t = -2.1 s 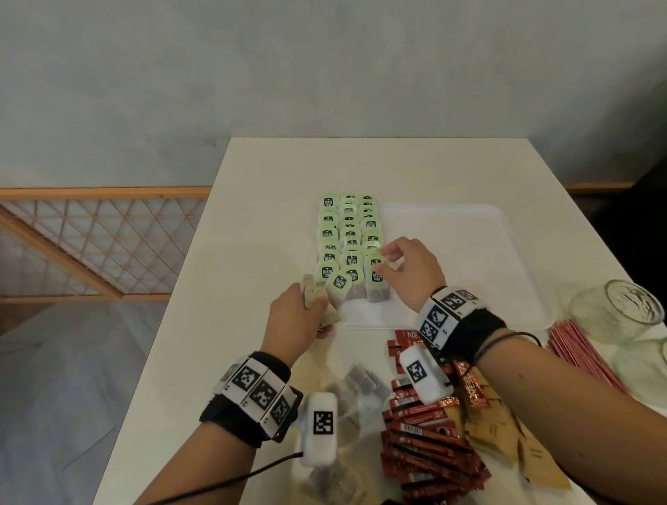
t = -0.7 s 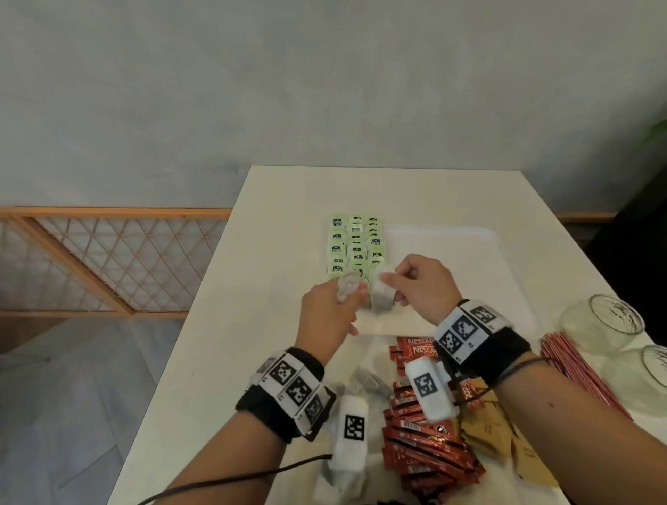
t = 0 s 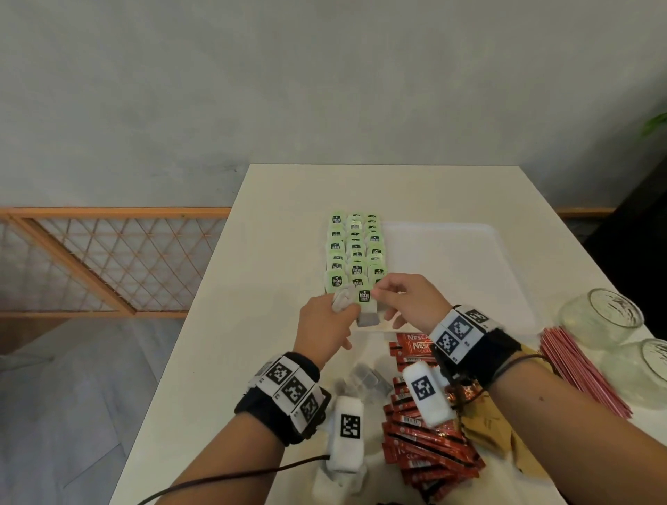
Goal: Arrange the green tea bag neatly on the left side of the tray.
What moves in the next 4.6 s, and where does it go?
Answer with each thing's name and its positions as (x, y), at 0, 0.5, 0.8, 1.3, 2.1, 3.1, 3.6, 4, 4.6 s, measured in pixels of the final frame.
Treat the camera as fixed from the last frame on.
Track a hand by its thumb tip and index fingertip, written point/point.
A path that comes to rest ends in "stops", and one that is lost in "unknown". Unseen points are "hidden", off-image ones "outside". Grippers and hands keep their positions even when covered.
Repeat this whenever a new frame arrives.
green tea bag: (366, 306) (357, 292) (358, 293) hidden hidden hidden hidden hidden (360, 290)
green tea bag: hidden (320, 292) (328, 288) (354, 298) (366, 291) (336, 300) hidden hidden hidden
green tea bag: (343, 300) hidden hidden hidden hidden (302, 295) (363, 279) (367, 291) (387, 301)
left hand: (356, 310)/(354, 324) (314, 290)/(330, 286) (327, 287)/(337, 281) (342, 279)/(352, 282) (359, 283)/(349, 306) (298, 284)/(293, 289) (349, 278)/(348, 276) (361, 284)/(358, 298) (347, 292)/(352, 292)
right hand: (373, 291)/(373, 295) (368, 284)/(370, 288) (365, 277)/(371, 280) (363, 283)/(368, 287) (381, 275)/(375, 271) (340, 284)/(344, 286) (369, 272)/(377, 280) (377, 278)/(373, 280) (397, 292)/(397, 294)

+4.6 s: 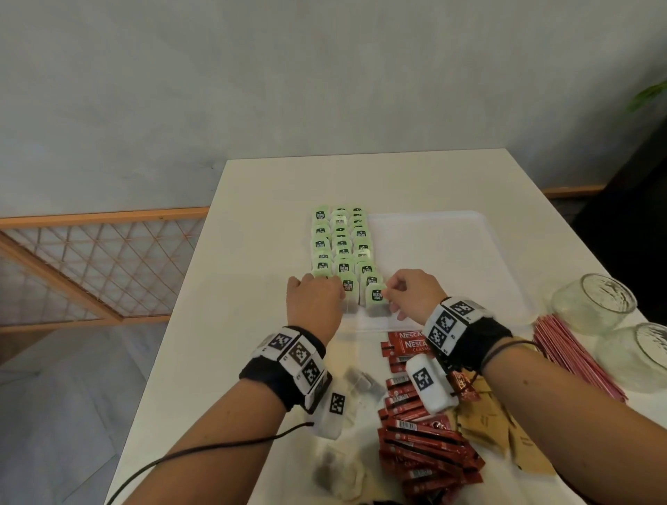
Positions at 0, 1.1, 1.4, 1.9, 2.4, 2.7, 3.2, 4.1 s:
green tea bag: (364, 382) (362, 389) (371, 399) (380, 406) (406, 362) (384, 329) (374, 306) (349, 292)
green tea bag: hidden (333, 492) outside hidden hidden hidden hidden hidden
green tea bag: (338, 470) (338, 470) (338, 470) (338, 470) (357, 403) hidden hidden hidden
left hand: (335, 293)/(340, 292) (329, 423)/(325, 388) (306, 398)/(308, 395) (351, 460)/(354, 400) (347, 401)/(341, 410) (371, 339)/(381, 338) (371, 305)/(378, 301) (354, 280)/(357, 281)
right hand: (386, 289)/(387, 291) (361, 401)/(356, 370) (378, 396)/(373, 378) (383, 408)/(385, 388) (409, 362)/(411, 364) (389, 332)/(380, 330) (383, 291)/(384, 291) (357, 290)/(358, 277)

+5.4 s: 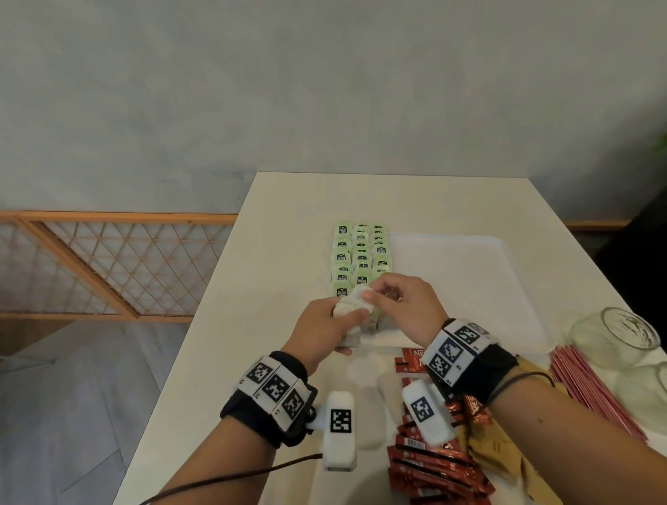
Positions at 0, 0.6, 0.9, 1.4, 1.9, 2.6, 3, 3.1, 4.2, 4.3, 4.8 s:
green tea bag: (361, 305) (387, 314) (391, 321) stops
green tea bag: hidden hidden hidden (337, 317) (363, 310) (372, 306) (367, 318) (368, 326) hidden hidden (368, 324)
green tea bag: hidden hidden hidden hidden hidden hidden (336, 304) (338, 314) (361, 301) (362, 302) (345, 320)
left hand: (365, 312)/(363, 320) (383, 302)/(374, 318) (366, 304)/(369, 309) (340, 320)/(349, 306) (374, 318)/(370, 300) (372, 294)/(373, 315) (337, 295)/(343, 300) (325, 298)/(336, 302) (378, 311)/(355, 284) (376, 313)/(355, 293) (343, 313)/(341, 320)
right hand: (364, 292)/(370, 300) (392, 291)/(393, 292) (397, 309)/(396, 313) (393, 310)/(394, 308) (369, 305)/(373, 308) (382, 288)/(379, 286) (378, 311)/(379, 312) (381, 317)/(380, 318) (371, 288)/(376, 293) (373, 285)/(378, 290) (381, 292)/(383, 299)

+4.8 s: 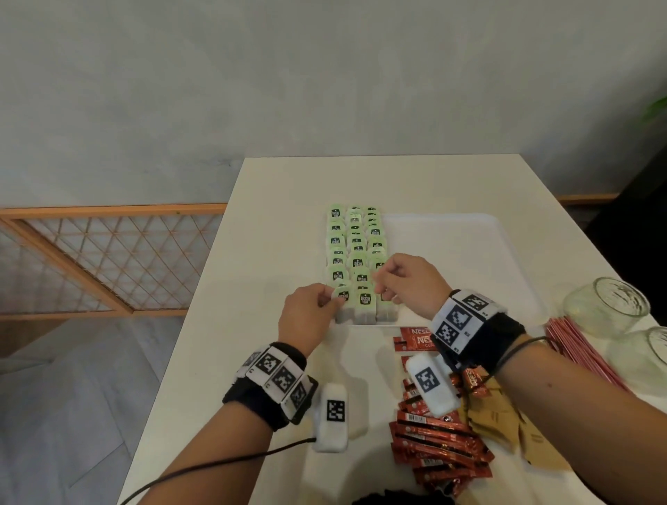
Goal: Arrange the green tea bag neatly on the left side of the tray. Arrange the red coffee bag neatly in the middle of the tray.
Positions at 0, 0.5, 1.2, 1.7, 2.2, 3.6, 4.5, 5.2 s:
red Nescafe coffee sachet: hidden hidden hidden hidden hidden (411, 246) (402, 220) (401, 219)
red Nescafe coffee sachet: hidden hidden hidden hidden hidden (384, 241) (345, 219) (362, 230)
left hand: (340, 296)/(338, 303) (346, 305)/(341, 287) (404, 370)/(401, 359) (456, 481)/(444, 412) (443, 428)/(432, 399) (414, 244)/(413, 254) (354, 209)/(356, 214) (374, 217)/(381, 226)
right hand: (377, 272)/(380, 279) (400, 293)/(404, 294) (440, 360)/(441, 353) (480, 503)/(475, 454) (462, 444)/(475, 446) (419, 253)/(418, 255) (412, 218)/(419, 222) (403, 196)/(406, 209)

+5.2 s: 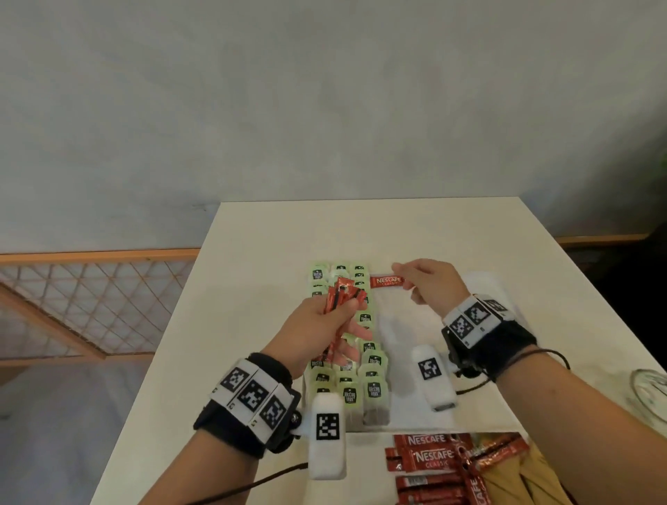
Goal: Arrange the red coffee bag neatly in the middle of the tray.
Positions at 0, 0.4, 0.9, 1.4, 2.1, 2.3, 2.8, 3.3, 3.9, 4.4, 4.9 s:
red Nescafe coffee sachet: (345, 307) (381, 328) (393, 341) (386, 336) (410, 301) (401, 297) (393, 290) stops
red Nescafe coffee sachet: (333, 300) (361, 310) (345, 308) (365, 311) (335, 272) (335, 276) (326, 289) (354, 305) (394, 320) (387, 354) (379, 327)
red Nescafe coffee sachet: hidden hidden (337, 325) (355, 327) (328, 277) (322, 280) (312, 286) (331, 298) (339, 327) (359, 340) (342, 319)
left hand: (358, 298)/(367, 306) (384, 310)/(389, 330) (367, 317)/(372, 318) (379, 327)/(383, 335) (332, 286)/(327, 284) (330, 289)/(326, 287) (319, 292)/(321, 292) (341, 303)/(344, 308) (371, 319)/(367, 340) (389, 366)/(372, 378) (372, 328)/(372, 338)
right hand: (393, 263)/(397, 277) (396, 304)/(387, 311) (407, 340)/(401, 334) (383, 347)/(393, 348) (433, 295)/(432, 298) (420, 292)/(424, 296) (406, 285)/(422, 281) (402, 264)/(408, 278) (425, 311)/(415, 321) (398, 360)/(393, 364) (413, 331)/(406, 335)

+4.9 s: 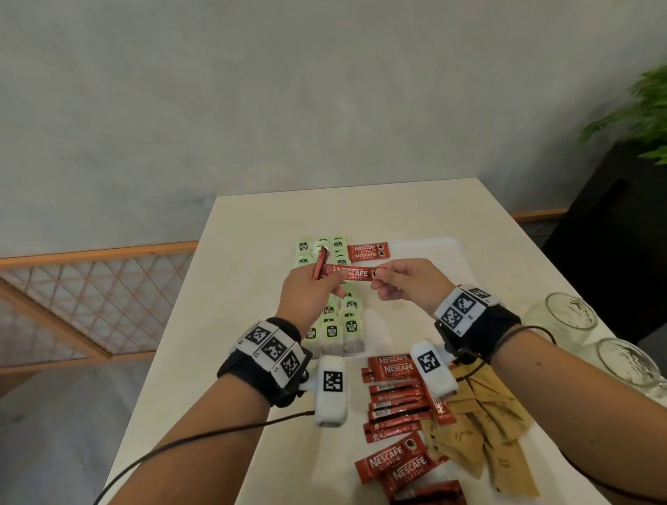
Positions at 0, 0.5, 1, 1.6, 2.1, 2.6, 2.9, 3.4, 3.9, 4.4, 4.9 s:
red Nescafe coffee sachet: (351, 273) (383, 270) (371, 263) (367, 258) (367, 258) (367, 258) (367, 258) (367, 258) (365, 260) (367, 263) (362, 259)
red Nescafe coffee sachet: (320, 263) (303, 250) (316, 249) (345, 270) (361, 274) (357, 278) (364, 256) (380, 271) (375, 272) (367, 271) (364, 264)
left hand: (344, 269)/(344, 278) (295, 249)/(316, 259) (309, 255)/(319, 258) (336, 273)/(326, 261) (346, 279)/(347, 271) (345, 276)/(346, 273) (340, 257)/(341, 251) (330, 260)/(334, 256) (334, 262)/(338, 259) stops
right hand: (377, 272)/(372, 276) (398, 263)/(400, 271) (384, 256)/(393, 255) (371, 239)/(365, 255) (376, 266)/(372, 272) (367, 275)/(373, 275) (386, 254)/(383, 259) (388, 259)/(389, 253) (369, 265)/(365, 259) (373, 275)/(370, 270) (368, 266)/(365, 261)

